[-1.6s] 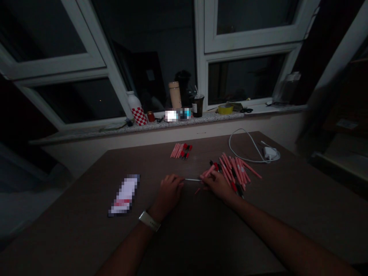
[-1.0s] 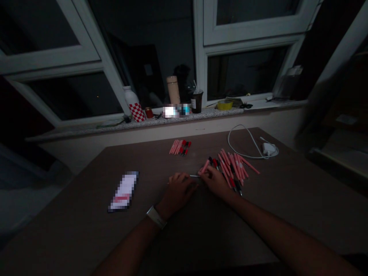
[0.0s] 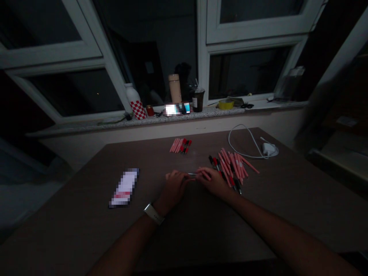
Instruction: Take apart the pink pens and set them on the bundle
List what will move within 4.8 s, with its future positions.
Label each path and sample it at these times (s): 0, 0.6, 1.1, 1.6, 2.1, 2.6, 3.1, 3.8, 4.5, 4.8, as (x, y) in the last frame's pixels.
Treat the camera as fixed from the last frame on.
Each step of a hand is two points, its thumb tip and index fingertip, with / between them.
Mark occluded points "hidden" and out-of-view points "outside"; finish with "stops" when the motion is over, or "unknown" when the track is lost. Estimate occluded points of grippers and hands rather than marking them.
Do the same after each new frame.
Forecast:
pink pen cap: (190, 179) (191, 178) hidden hidden hidden hidden (185, 175) (181, 175) stops
left hand: (190, 180)/(190, 180) (190, 180)/(190, 177) (186, 179)/(190, 175) (188, 181)/(191, 178) (188, 182)/(190, 179) (186, 183)/(187, 183) (184, 177)/(190, 175) (186, 175)/(185, 174) (190, 179)/(189, 178) (193, 184)/(193, 179)

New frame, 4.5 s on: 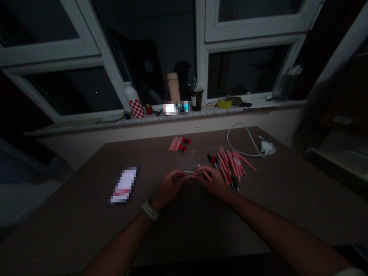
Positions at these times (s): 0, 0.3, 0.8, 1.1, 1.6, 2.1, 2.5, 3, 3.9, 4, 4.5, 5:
pink pen barrel: (205, 172) (205, 173) (204, 173) (202, 174) (199, 176) (197, 177) (196, 176) (208, 165) (200, 175) stops
left hand: (189, 177)/(187, 176) (192, 182)/(192, 177) (189, 178)/(188, 175) (184, 172)/(181, 170) (182, 171)/(180, 169) (185, 173)/(184, 173) (188, 179)/(191, 169) (180, 172)/(183, 169) (187, 181)/(188, 180) (187, 181)/(188, 180) (185, 176)/(186, 175) (181, 170)/(182, 169)
right hand: (195, 178)/(195, 173) (194, 179)/(195, 174) (197, 172)/(193, 170) (195, 173)/(192, 173) (194, 177)/(196, 176) (193, 179)/(195, 179) (193, 178)/(191, 179) (202, 166)/(207, 167) (200, 174)/(196, 170) (200, 174)/(197, 172) (202, 174)/(199, 174) (203, 173)/(200, 172)

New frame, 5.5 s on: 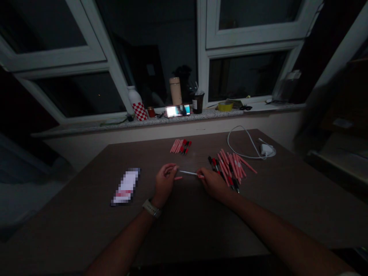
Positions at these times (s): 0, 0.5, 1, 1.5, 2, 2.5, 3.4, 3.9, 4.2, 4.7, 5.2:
left hand: (178, 167)/(175, 166) (178, 168)/(176, 167) (179, 169)/(177, 168) (182, 171)/(180, 168) (175, 168)/(174, 165) (175, 167)/(173, 165) (182, 172)/(179, 170) (182, 172)/(179, 170) (184, 174)/(184, 174) (180, 178)/(178, 177) (180, 172)/(181, 171)
right hand: (201, 177)/(198, 176) (202, 177)/(198, 175) (202, 177)/(198, 175) (201, 180)/(195, 176) (198, 176)/(197, 169) (200, 173)/(196, 172) (196, 180)/(190, 172) (195, 182)/(188, 179) (195, 180)/(192, 183) (199, 174)/(198, 178) (199, 176)/(198, 180)

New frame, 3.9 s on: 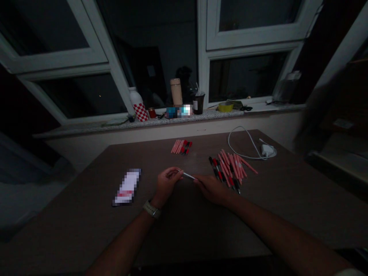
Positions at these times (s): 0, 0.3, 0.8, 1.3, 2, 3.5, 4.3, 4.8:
pink pen barrel: (197, 180) (197, 180) (201, 173) (200, 176) (200, 178) (198, 178) (204, 172) (202, 176)
white pen refill: (189, 176) (191, 177) (193, 169) (191, 173) (192, 177) stops
left hand: (183, 172)/(180, 171) (185, 175)/(185, 174) (181, 178)/(179, 177) (181, 172)/(182, 171) (185, 177)/(184, 175) (188, 178)/(185, 177) (187, 179)/(188, 178) (187, 180)/(188, 180)
right hand: (196, 182)/(190, 180) (196, 181)/(193, 183) (200, 174)/(199, 178) (200, 177)/(199, 181) (199, 179)/(196, 179) (197, 181)/(193, 179) (198, 175)/(201, 169) (196, 178)/(198, 176)

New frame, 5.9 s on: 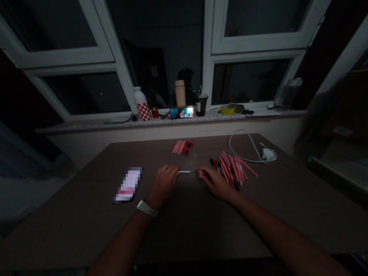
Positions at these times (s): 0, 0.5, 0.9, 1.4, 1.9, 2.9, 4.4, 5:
pink pen barrel: (201, 173) (204, 171) (202, 174) (200, 176) (196, 180) (198, 179) (200, 178) (198, 186)
white pen refill: (185, 172) (185, 173) (188, 172) (189, 175) (191, 180) (191, 178) (190, 176) (190, 176)
left hand: (180, 173)/(181, 172) (181, 174)/(182, 174) (182, 174)/(183, 173) (183, 175)/(185, 175) (189, 181)/(189, 179) (187, 180)/(189, 180) (191, 187)/(190, 187) (192, 187)/(192, 187)
right hand: (202, 177)/(197, 171) (205, 171)/(207, 165) (202, 176)/(197, 171) (200, 179)/(195, 175) (198, 183)/(192, 180) (199, 181)/(193, 178) (201, 180)/(198, 180) (197, 187)/(195, 188)

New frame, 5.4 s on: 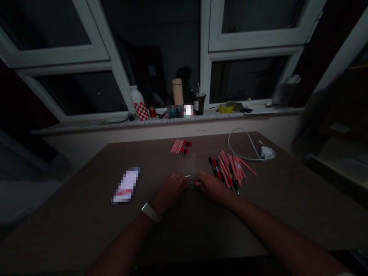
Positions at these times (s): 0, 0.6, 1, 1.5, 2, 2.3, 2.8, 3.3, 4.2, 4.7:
left hand: (188, 185)/(186, 186) (189, 180)/(189, 178) (189, 180)/(187, 178) (188, 180)/(187, 178) (190, 183)/(189, 180) (192, 183)/(190, 179) (190, 179)/(191, 179) (185, 174)/(186, 175) (188, 176)/(190, 178) (190, 179)/(190, 178)

